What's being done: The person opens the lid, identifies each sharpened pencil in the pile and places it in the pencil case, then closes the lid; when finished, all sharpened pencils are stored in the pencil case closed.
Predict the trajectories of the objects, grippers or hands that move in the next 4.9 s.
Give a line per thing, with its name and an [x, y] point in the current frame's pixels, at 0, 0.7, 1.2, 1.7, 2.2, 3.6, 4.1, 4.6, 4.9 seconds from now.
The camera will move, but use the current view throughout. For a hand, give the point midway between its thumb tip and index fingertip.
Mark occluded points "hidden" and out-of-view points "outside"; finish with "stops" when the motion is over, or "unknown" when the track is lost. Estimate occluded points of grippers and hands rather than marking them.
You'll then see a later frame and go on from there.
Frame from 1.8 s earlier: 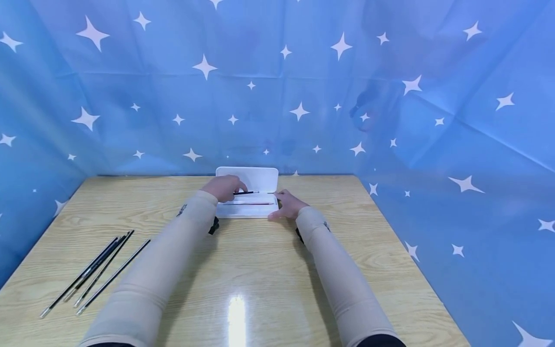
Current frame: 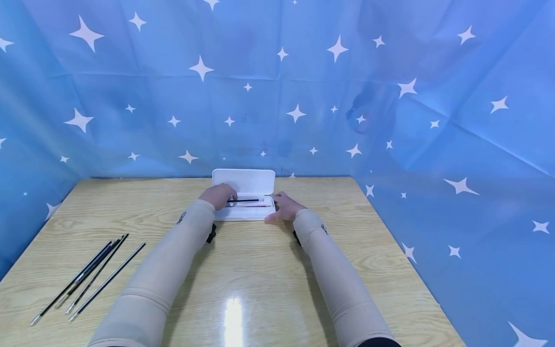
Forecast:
thin black pen refill: [98, 273] [98, 273] [98, 273] [98, 273] [98, 273] [103, 273] [110, 274] stops
left hand: [239, 200] [236, 201] [189, 204] [147, 218] [120, 233] [118, 254] [119, 255] [115, 256] [116, 251]

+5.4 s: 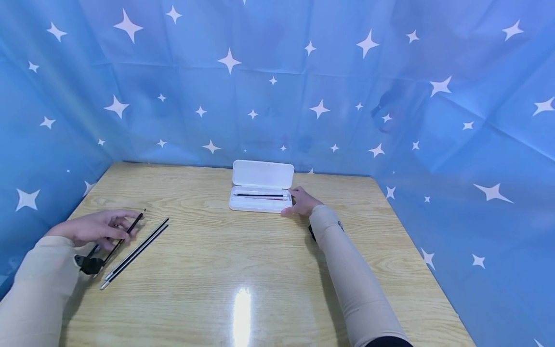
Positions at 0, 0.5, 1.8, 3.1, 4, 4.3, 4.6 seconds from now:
black sharpened pencil: [123, 239] [130, 231] [160, 197] [174, 184] [191, 175] [197, 174] [202, 172]
left hand: [139, 223] [144, 212] [167, 183] [181, 171] [199, 163] [205, 162] [211, 161]

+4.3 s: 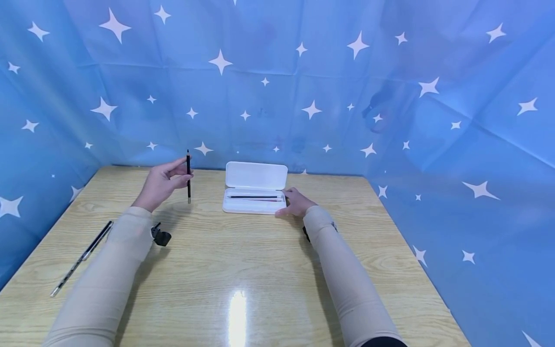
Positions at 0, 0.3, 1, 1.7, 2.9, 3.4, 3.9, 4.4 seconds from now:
black sharpened pencil: [189, 176] [194, 175] [208, 172] [223, 173] [233, 177] [241, 182] [256, 192] [256, 192]
left hand: [197, 164] [203, 164] [215, 162] [232, 165] [242, 172] [247, 176] [233, 174] [216, 178]

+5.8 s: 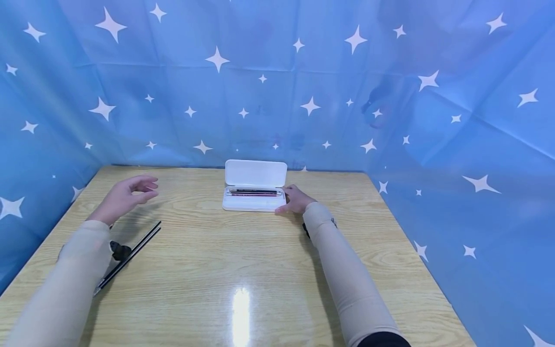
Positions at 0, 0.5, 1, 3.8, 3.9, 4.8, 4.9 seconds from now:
short dark sharpened pencil: [99, 241] [99, 241] [99, 241] hidden hidden [107, 231] [109, 230]
left hand: [164, 185] [145, 196] [120, 205] unknown

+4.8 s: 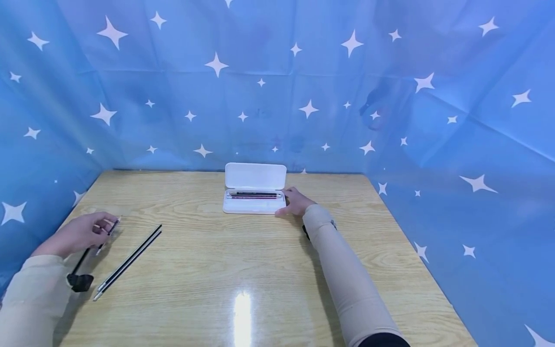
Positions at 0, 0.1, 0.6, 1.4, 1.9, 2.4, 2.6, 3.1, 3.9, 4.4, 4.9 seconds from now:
short dark sharpened pencil: [108, 235] [110, 234] [120, 224] [126, 212] [132, 205] [138, 200] [140, 199] [149, 192] [163, 186] [171, 184] [180, 182]
left hand: [119, 230] [121, 228] [130, 220] [133, 209] [139, 203] [146, 198] [147, 195] [156, 187] [170, 182] [179, 179] [188, 178]

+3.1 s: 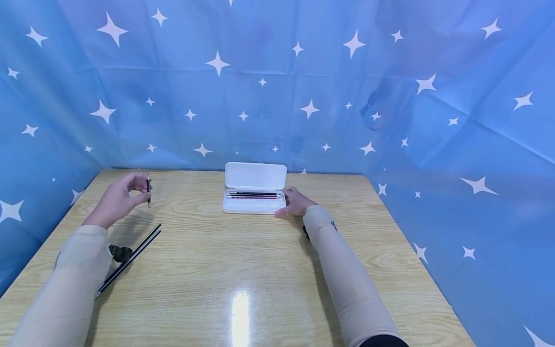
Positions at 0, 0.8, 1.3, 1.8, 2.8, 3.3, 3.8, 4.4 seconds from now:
short dark sharpened pencil: [148, 191] [163, 185] [171, 183] [180, 181] [198, 181] [206, 181] [213, 181] [219, 182]
left hand: [156, 186] [170, 181] [179, 178] [188, 177] [206, 176] [214, 177] [221, 177] [227, 179]

